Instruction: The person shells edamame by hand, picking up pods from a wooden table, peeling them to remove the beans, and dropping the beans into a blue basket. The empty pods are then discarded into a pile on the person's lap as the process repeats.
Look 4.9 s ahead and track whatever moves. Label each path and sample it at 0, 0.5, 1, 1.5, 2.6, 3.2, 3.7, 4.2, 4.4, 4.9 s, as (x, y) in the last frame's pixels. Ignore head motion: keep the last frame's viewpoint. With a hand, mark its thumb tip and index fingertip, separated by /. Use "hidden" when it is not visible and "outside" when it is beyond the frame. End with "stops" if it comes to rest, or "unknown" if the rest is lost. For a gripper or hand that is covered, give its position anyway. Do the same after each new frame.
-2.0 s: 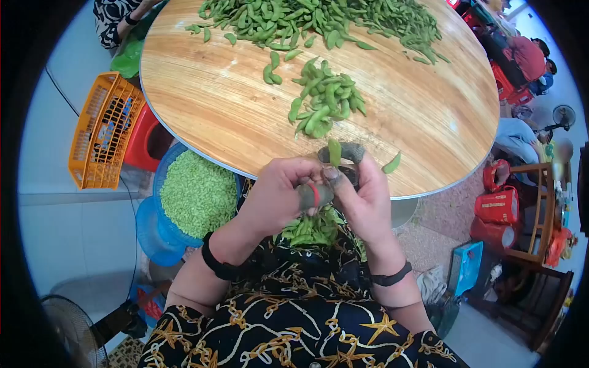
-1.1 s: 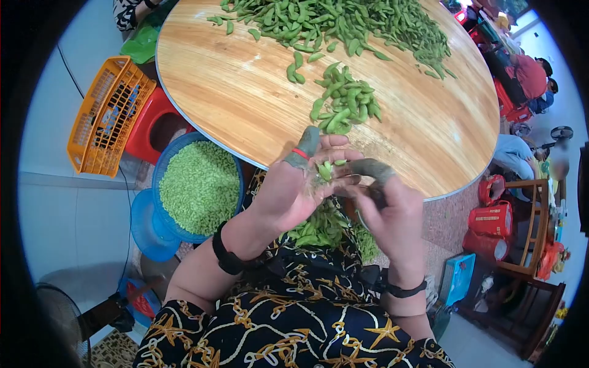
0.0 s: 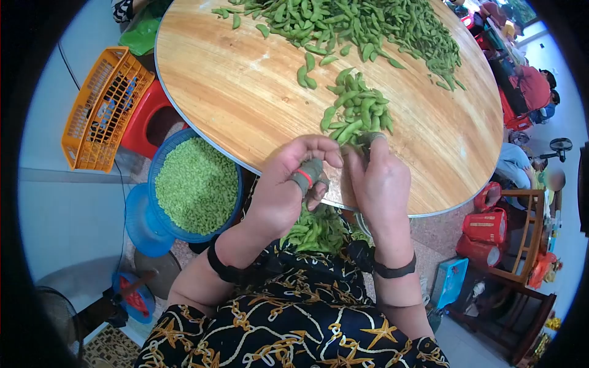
green edamame pod: (363, 147) (380, 175) (385, 165) (385, 165) (368, 172) (356, 238) hidden hidden hidden hidden
green edamame pod: hidden hidden hidden hidden hidden hidden (374, 121) (379, 159) (378, 154) (385, 166)
handful of shelled beans: (336, 177) (341, 173) (364, 169) hidden hidden hidden hidden hidden hidden hidden
left hand: (319, 163)/(330, 144) (370, 183)/(369, 169) (382, 174)/(385, 165) (379, 172)/(382, 168) (360, 188)/(368, 165) (327, 171)/(336, 147) (351, 189)/(356, 186) (368, 186)/(393, 164) (384, 170)/(386, 158) (390, 160)/(387, 157)
right hand: (354, 152)/(372, 155) (379, 180)/(374, 179) (384, 191)/(381, 196) (392, 185)/(382, 197) (374, 167)/(370, 173) (370, 204)/(364, 196) (379, 134)/(383, 122) (392, 173)/(386, 174) (400, 165)/(394, 154) (403, 184)/(391, 202)

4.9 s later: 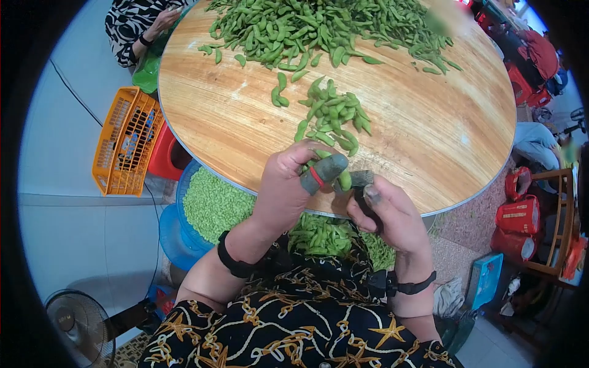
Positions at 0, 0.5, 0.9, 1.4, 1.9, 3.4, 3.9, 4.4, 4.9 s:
green edamame pod: (339, 172) (335, 191) (331, 168) (342, 162) (340, 168) hidden (313, 214) hidden hidden
green edamame pod: hidden hidden hidden hidden hidden hidden hidden (330, 147) (328, 184)
handful of shelled beans: hidden hidden (313, 177) hidden hidden (302, 179) (277, 205) hidden hidden
left hand: (338, 166)/(341, 162) (340, 197)/(338, 188) (342, 184)/(331, 157) (331, 183)/(339, 150) (333, 181)/(327, 154) (286, 144)/(326, 160) (258, 167)/(292, 175) (196, 194)/(190, 180) (318, 193)/(320, 178)
right hand: (363, 188)/(354, 207) (345, 196)/(343, 214) (348, 182)/(345, 189) (348, 172)/(349, 170) (346, 177)/(345, 173) (357, 221)/(354, 200) (319, 221)/(324, 214) (326, 160)/(335, 157) (341, 177)/(333, 181)

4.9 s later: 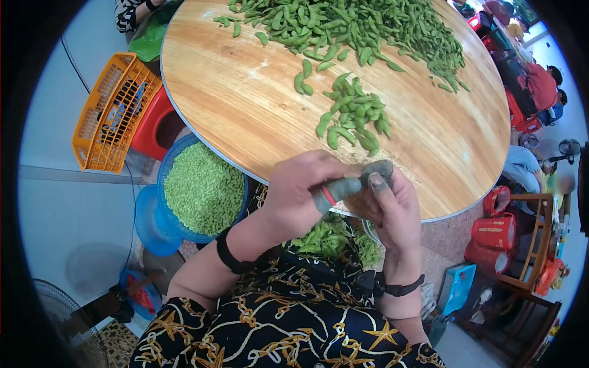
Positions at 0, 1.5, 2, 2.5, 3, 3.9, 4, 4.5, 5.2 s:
green edamame pod: (360, 182) (318, 202) hidden hidden hidden hidden hidden hidden hidden
green edamame pod: hidden (344, 139) (347, 164) (352, 198) (342, 202) hidden hidden hidden hidden
green edamame pod: hidden hidden (347, 135) (347, 135) (344, 133) (355, 166) (356, 167) (350, 171) (351, 181)
handful of shelled beans: hidden hidden hidden hidden (323, 181) (326, 163) (326, 164) (332, 174) (326, 189)
left hand: (349, 190)/(353, 175) (311, 197)/(337, 183) (339, 175)/(347, 161) (341, 183)/(347, 176) (317, 186)/(337, 172) (353, 168)/(354, 163) (352, 170)/(351, 166) (365, 190)/(359, 180) (348, 190)/(358, 153)
right hand: (374, 176)/(363, 179) (337, 149)/(347, 151) (364, 185)/(350, 200) (365, 194)/(353, 200) (361, 148)/(370, 149) (378, 184)/(354, 188) (379, 185)/(357, 193) (359, 192)/(352, 197) (364, 169)/(359, 176)

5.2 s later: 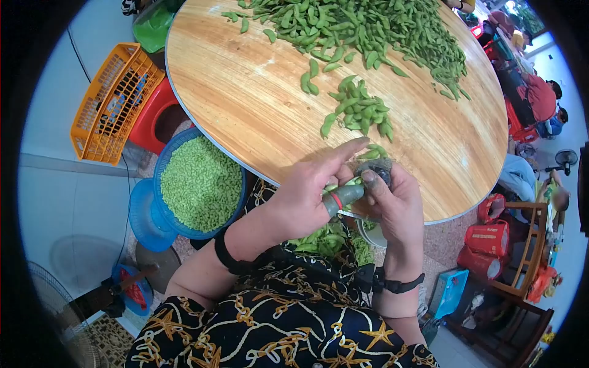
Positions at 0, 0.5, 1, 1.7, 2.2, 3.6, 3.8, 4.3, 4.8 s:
green edamame pod: (355, 181) (342, 190) (337, 201) hidden hidden hidden hidden hidden hidden
green edamame pod: (328, 124) (328, 124) (329, 126) (332, 163) (348, 177) (352, 190) (350, 197) (362, 208) hidden
handful of shelled beans: (329, 189) hidden hidden (294, 159) (320, 175) hidden hidden hidden (306, 161)
left hand: (351, 190)/(363, 154) (342, 177)/(347, 168) (287, 158)/(295, 136) (330, 167)/(322, 157) (350, 181)/(348, 182) (338, 199)/(347, 180) (331, 203)/(356, 186) (345, 207)/(368, 192) (310, 133)/(320, 139)
right hand: (369, 170)/(363, 176) (366, 167)/(357, 171) (337, 133)/(337, 117) (357, 172)/(338, 188) (360, 191)/(351, 203) (352, 177)/(347, 178) (353, 180)/(347, 180) (377, 179)/(369, 187) (348, 181)/(355, 174)

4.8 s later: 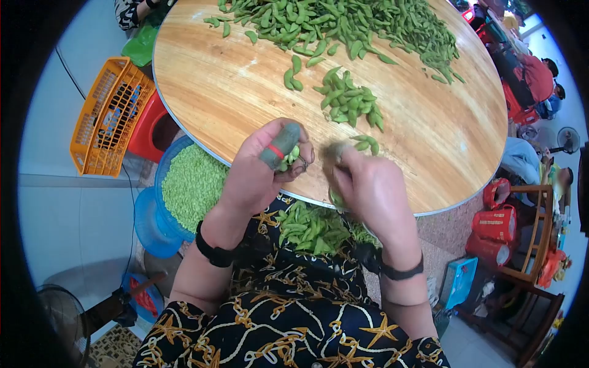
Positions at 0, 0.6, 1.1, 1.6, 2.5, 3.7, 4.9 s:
green edamame pod: (361, 145) (357, 151) (352, 168) (351, 190) hidden hidden hidden
green edamame pod: (373, 143) (373, 143) (373, 143) (373, 143) (368, 141) (329, 159) (368, 148)
handful of shelled beans: (289, 158) (319, 159) (320, 159) hidden hidden (306, 168) (351, 148)
left hand: (290, 129)/(302, 135) (342, 164)/(343, 144) (346, 175)/(348, 155) (347, 186)/(352, 178) (335, 182)/(348, 179) (332, 171)/(332, 162) (381, 165)/(372, 148)
right hand: (336, 175)/(343, 167) (360, 162)/(364, 152) (372, 176)/(355, 190) (362, 184)/(349, 190) (377, 144)/(386, 141) (347, 179)/(335, 188) (382, 170)/(373, 174)

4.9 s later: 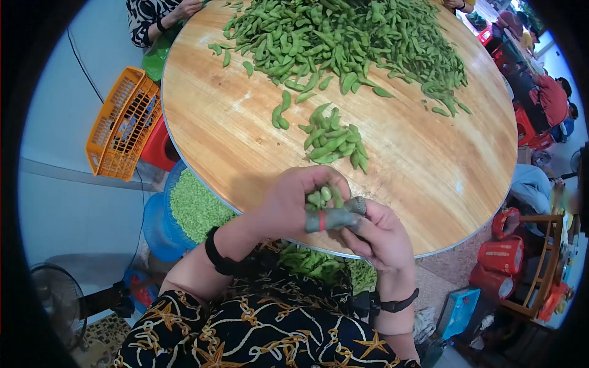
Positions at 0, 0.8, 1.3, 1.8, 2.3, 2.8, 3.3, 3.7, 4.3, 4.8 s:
green edamame pod: (337, 197) (327, 184) (295, 200) (304, 185) hidden hidden hidden hidden hidden hidden
green edamame pod: hidden hidden hidden hidden hidden (337, 168) (369, 172) (375, 187) (323, 204) (307, 221)
handful of shelled beans: (318, 197) hidden hidden (284, 199) (287, 204) (292, 205) (298, 206) (297, 199) (295, 189) (291, 189)
left hand: (346, 216)/(341, 196) (317, 185)/(329, 181) (291, 198)/(299, 205) (301, 208)/(311, 200) (306, 214)/(306, 219) (309, 244)/(315, 241) (328, 216)/(329, 202) (342, 212)/(348, 204) (313, 192)/(318, 186) (302, 210)/(307, 204)
right hand: (350, 219)/(340, 222) (336, 200)/(330, 212) (308, 195)/(310, 193) (316, 199)/(324, 193) (318, 224)/(327, 221) (352, 181)/(360, 183) (374, 180)/(373, 178) (379, 196)/(378, 195) (335, 214)/(328, 223) (321, 220)/(310, 229)

